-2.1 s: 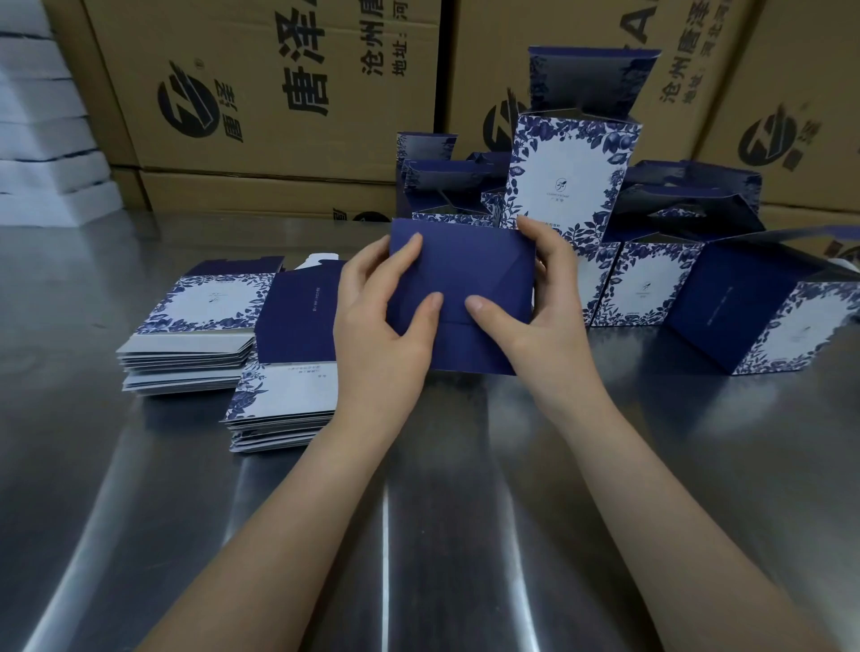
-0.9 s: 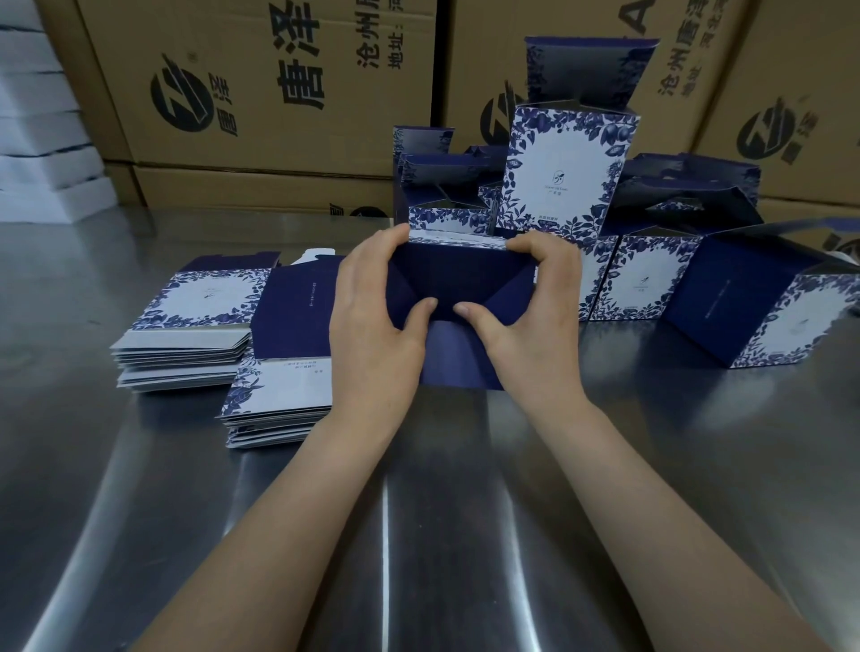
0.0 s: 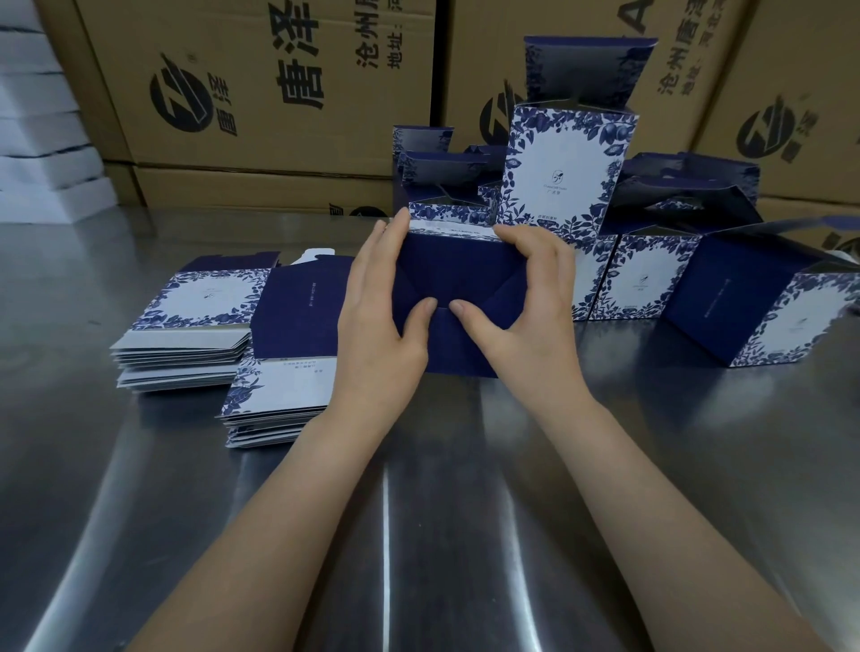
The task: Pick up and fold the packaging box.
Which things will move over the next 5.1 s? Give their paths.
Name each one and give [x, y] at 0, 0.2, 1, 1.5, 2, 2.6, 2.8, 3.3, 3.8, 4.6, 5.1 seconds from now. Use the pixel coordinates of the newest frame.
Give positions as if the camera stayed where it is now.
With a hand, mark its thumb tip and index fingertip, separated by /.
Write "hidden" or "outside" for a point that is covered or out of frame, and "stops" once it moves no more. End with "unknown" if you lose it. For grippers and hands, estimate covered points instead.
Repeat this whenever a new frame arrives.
blue and white floral packaging box: [457, 296] [459, 290] [449, 251] [464, 225] [431, 249] [407, 242] [452, 256] [456, 263] [453, 266] [429, 279] [451, 290]
left hand: [425, 300]/[399, 212] [435, 298]/[392, 207] [447, 299]/[464, 243] [337, 261]/[305, 234] [351, 258]/[369, 245] [340, 269]/[339, 229] [391, 273]/[379, 217] [409, 268]/[414, 232] [400, 297]/[410, 239] [392, 310]/[363, 234] [393, 329]/[383, 248]
right hand: [461, 299]/[499, 234] [462, 294]/[501, 227] [466, 270]/[522, 227] [551, 239]/[533, 244] [537, 247]/[486, 247] [520, 249]/[521, 229] [520, 241]/[508, 222] [494, 273]/[515, 229] [499, 284]/[519, 223] [486, 297]/[492, 228] [480, 297]/[467, 314]

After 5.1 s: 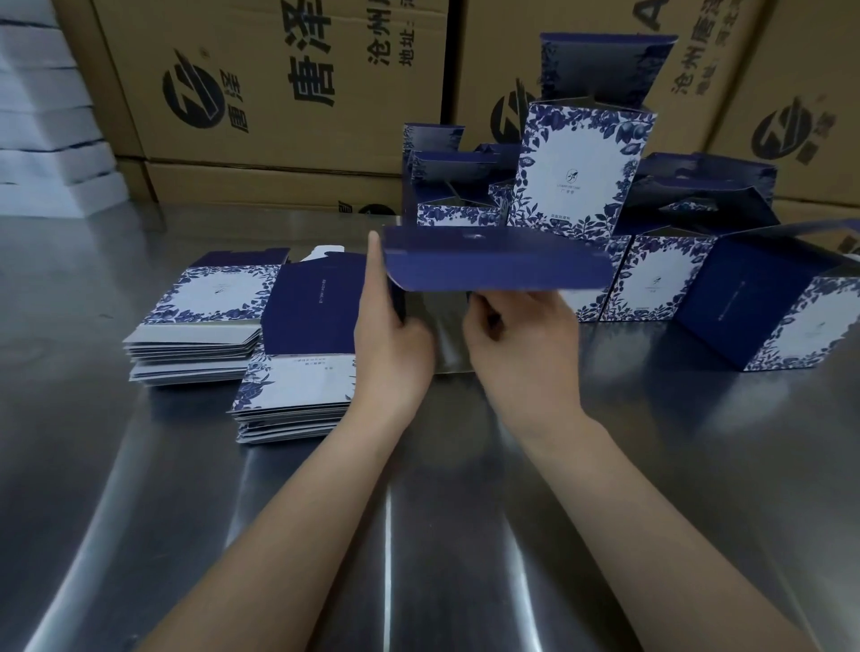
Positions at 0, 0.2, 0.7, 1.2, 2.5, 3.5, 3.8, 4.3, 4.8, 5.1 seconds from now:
blue and white floral packaging box: [464, 289] [467, 282] [473, 287] [477, 282] [476, 316] [463, 332] [463, 331] [460, 347] [463, 339] [464, 332]
left hand: [405, 327]/[395, 246] [416, 327]/[397, 242] [416, 337]/[399, 240] [414, 332]/[389, 233] [405, 245]/[425, 265] [410, 285]/[408, 260] [410, 276]/[390, 217] [396, 264]/[412, 250] [402, 264]/[416, 263] [446, 282]/[440, 266]
right hand: [494, 296]/[481, 314] [460, 311]/[446, 306] [426, 344]/[428, 347] [421, 348]/[428, 347] [534, 256]/[532, 232] [504, 293]/[517, 248] [507, 279]/[518, 231] [525, 271]/[501, 256] [522, 262]/[510, 257] [487, 304]/[484, 275]

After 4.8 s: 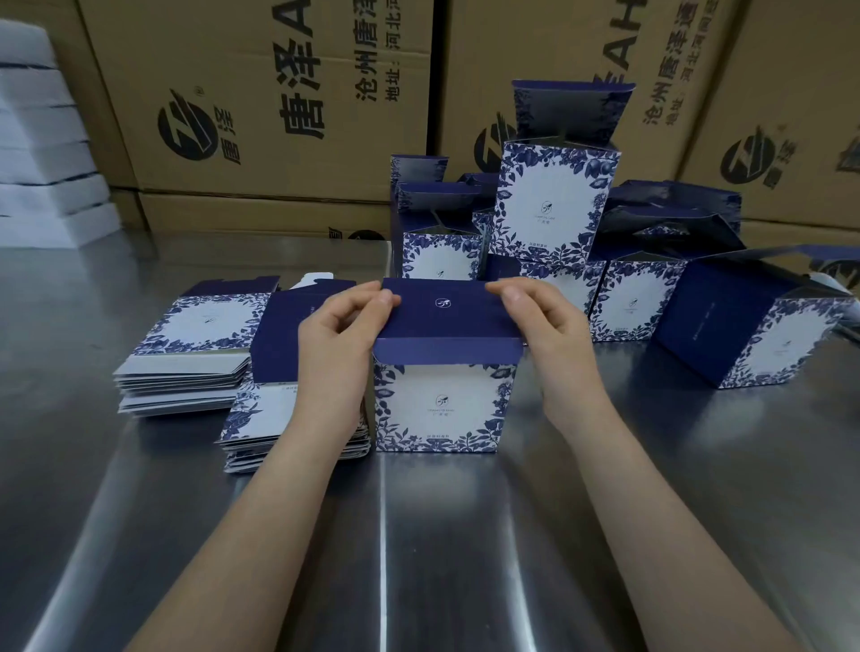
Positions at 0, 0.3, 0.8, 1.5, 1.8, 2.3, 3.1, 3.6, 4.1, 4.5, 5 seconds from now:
blue and white floral packaging box: [445, 366] [445, 359] [447, 353] [447, 350] [445, 350] [442, 347] [410, 297] [332, 236] [349, 248] [354, 235] [366, 244]
left hand: [386, 295]/[399, 294] [427, 312]/[421, 297] [430, 331]/[436, 309] [434, 326]/[444, 312] [415, 325]/[418, 313] [406, 320]/[415, 303] [386, 366]/[368, 352] [381, 389]/[370, 378] stops
right hand: [499, 292]/[487, 287] [466, 332]/[463, 305] [464, 332]/[464, 309] [464, 327]/[461, 313] [480, 325]/[475, 307] [484, 322]/[481, 309] [436, 256]/[437, 248] [355, 203]/[360, 199] [387, 233]/[378, 198] [332, 274]/[336, 269] [330, 271]/[319, 277]

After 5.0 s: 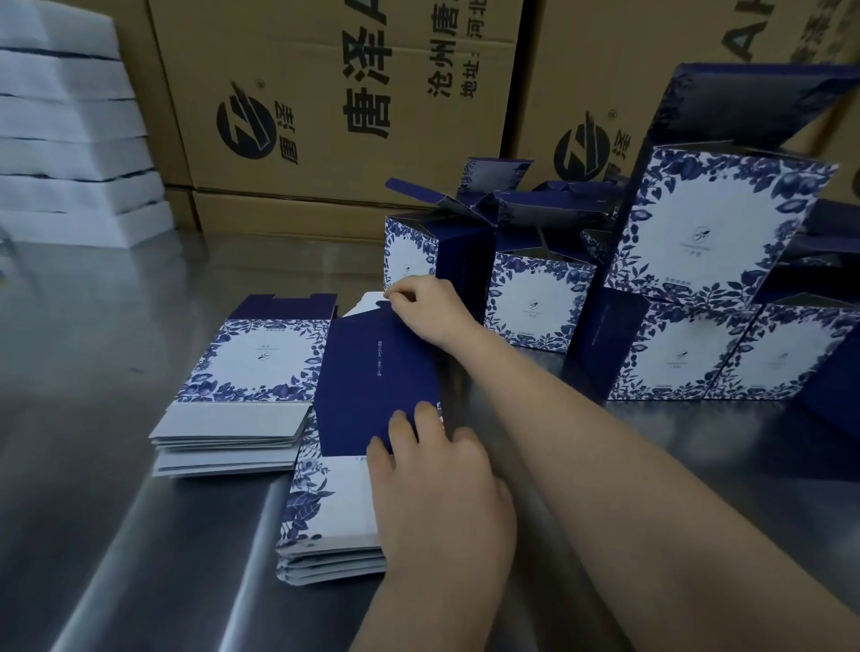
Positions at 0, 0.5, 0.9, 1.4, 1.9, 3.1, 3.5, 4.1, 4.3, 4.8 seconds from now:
blue and white floral packaging box: [320, 394] [328, 398] [400, 420] [482, 372] [558, 274] hidden hidden [562, 315] [539, 292] [682, 290]
left hand: [477, 463]/[458, 443] [458, 454]/[458, 420] [538, 445]/[546, 447] [398, 348]/[319, 315] [472, 389]/[382, 250] unknown
right hand: [398, 293]/[384, 298] [461, 380]/[443, 366] [519, 464]/[504, 448] [611, 420]/[600, 380] [711, 365]/[732, 317] unknown

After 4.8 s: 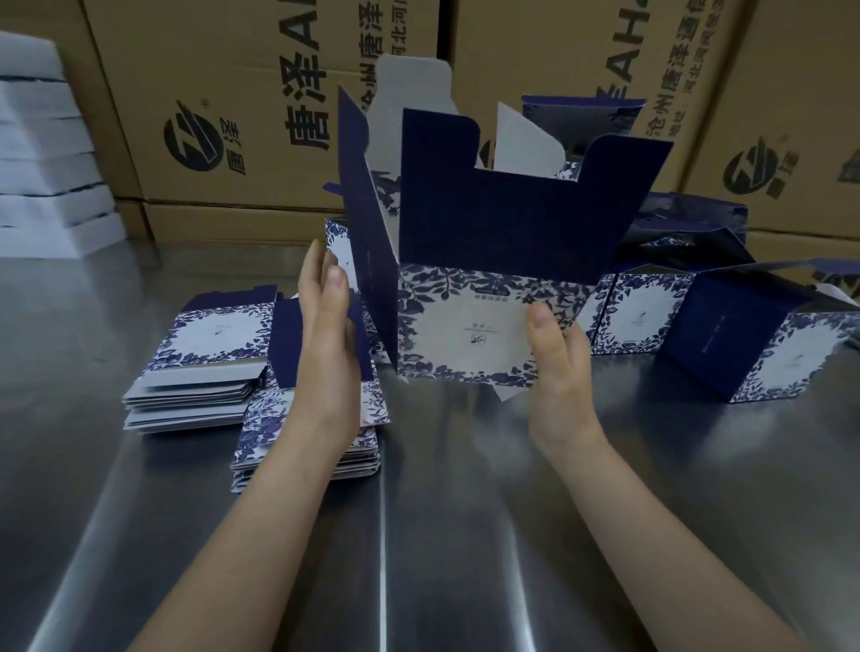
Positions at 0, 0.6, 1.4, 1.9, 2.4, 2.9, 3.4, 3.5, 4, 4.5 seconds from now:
blue and white floral packaging box: [477, 249] [468, 240] [469, 272] [457, 282] [439, 285] [447, 291] [468, 310] [475, 313] [484, 316] [469, 322]
left hand: [339, 267]/[328, 232] [334, 288]/[342, 264] unknown
right hand: [531, 307]/[519, 292] [593, 273]/[597, 327] [493, 309]/[558, 216] [524, 291]/[497, 264] [519, 290]/[541, 251] [533, 307]/[538, 256] [528, 299]/[521, 244] [534, 291]/[524, 241] [567, 313]/[544, 225] [512, 312]/[532, 236]

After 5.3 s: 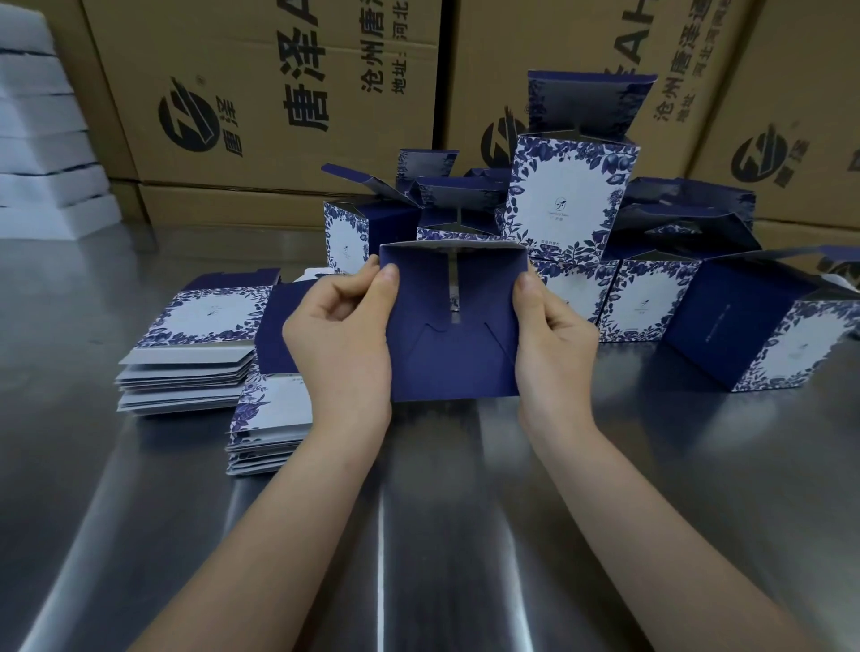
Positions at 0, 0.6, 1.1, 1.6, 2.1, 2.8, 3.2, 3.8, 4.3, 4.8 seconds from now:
blue and white floral packaging box: [453, 321] [451, 327] [457, 308] [463, 305] [458, 306] [461, 326] [464, 331] [468, 316] [507, 328] [491, 299]
left hand: [388, 272]/[386, 281] [385, 274]/[385, 287] [394, 289]/[382, 257] [403, 308]/[390, 244] [415, 300]/[428, 246] [444, 328]/[416, 254] [440, 329]/[412, 263] [440, 317]/[416, 231] [438, 327]/[451, 268] [379, 310]/[378, 258]
right hand: [523, 280]/[511, 266] [521, 279]/[496, 296] [519, 294]/[513, 258] [520, 302]/[554, 213] [492, 297]/[494, 257] [469, 329]/[514, 259] [471, 326]/[520, 272] [450, 326]/[494, 241] [498, 300]/[557, 264] [528, 283]/[561, 251]

